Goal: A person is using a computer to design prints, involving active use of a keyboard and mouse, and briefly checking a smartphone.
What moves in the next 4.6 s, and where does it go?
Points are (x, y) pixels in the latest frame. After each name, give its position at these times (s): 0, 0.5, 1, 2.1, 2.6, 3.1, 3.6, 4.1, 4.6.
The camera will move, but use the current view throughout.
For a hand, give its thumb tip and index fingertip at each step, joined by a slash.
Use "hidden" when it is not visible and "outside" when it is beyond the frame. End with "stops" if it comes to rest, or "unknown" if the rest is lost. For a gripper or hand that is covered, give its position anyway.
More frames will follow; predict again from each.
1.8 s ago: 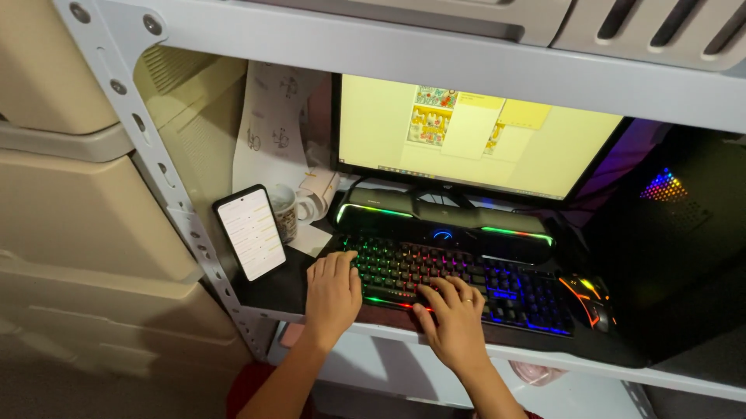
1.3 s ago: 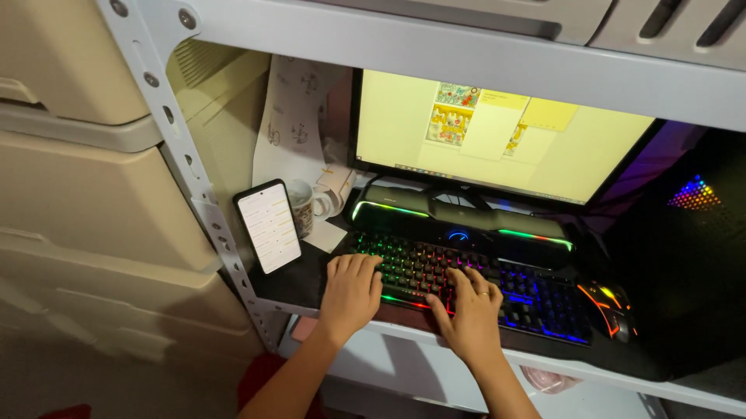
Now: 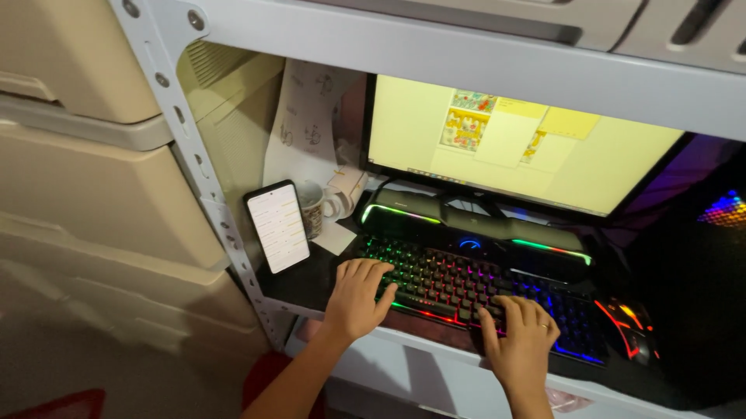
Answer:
right hand: (482, 315)/(496, 301) (486, 315)/(497, 305) (487, 314)/(496, 307) (565, 338)/(591, 325) (440, 316)/(440, 305) (436, 294)/(444, 279) (474, 310)/(486, 293) (482, 303)/(502, 286) (429, 318)/(443, 293)

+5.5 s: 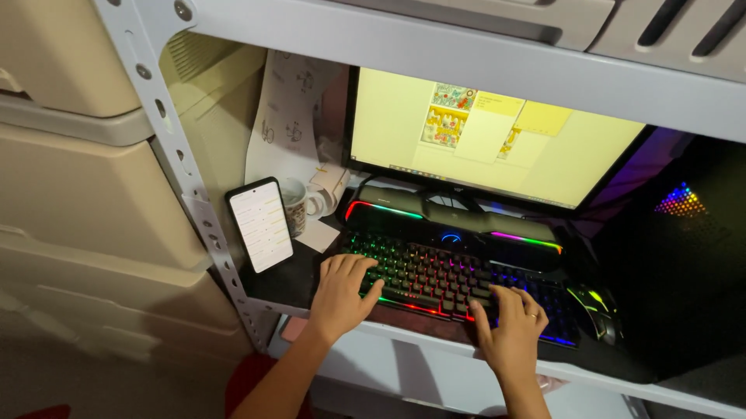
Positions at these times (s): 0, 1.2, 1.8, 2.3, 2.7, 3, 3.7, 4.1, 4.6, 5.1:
right hand: (474, 306)/(490, 290) (514, 313)/(530, 297) (539, 329)/(571, 305) (467, 313)/(465, 299) (423, 296)/(428, 290) (415, 291)/(417, 283) (475, 314)/(480, 299) (473, 316)/(484, 293) stops

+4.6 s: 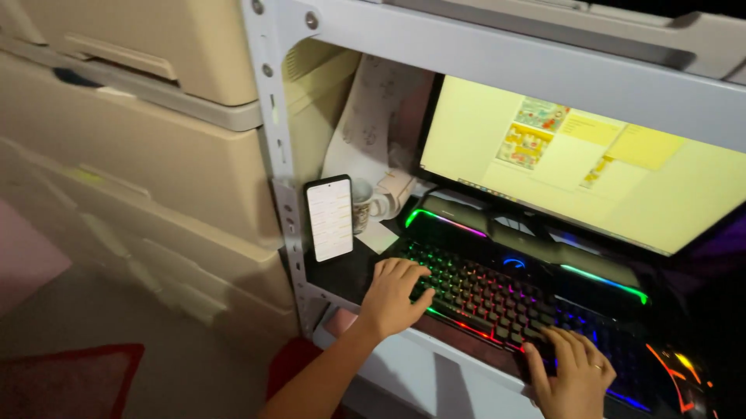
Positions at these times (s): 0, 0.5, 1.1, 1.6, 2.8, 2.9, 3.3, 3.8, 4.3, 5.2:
right hand: (528, 347)/(543, 329) (527, 347)/(543, 329) (611, 383)/(655, 367) (580, 361)/(599, 348) (496, 332)/(511, 315) (516, 339)/(532, 322) (548, 349)/(565, 336) (611, 368)/(627, 365) (607, 372)/(633, 362) (611, 377)/(644, 364)

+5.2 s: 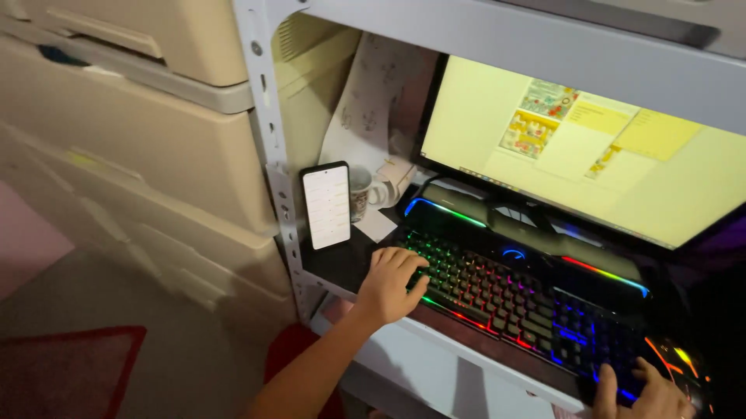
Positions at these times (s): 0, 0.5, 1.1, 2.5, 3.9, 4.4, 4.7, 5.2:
right hand: (607, 369)/(641, 357) (601, 366)/(636, 352) (581, 361)/(633, 338) (459, 307)/(464, 299) (651, 364)/(671, 341) stops

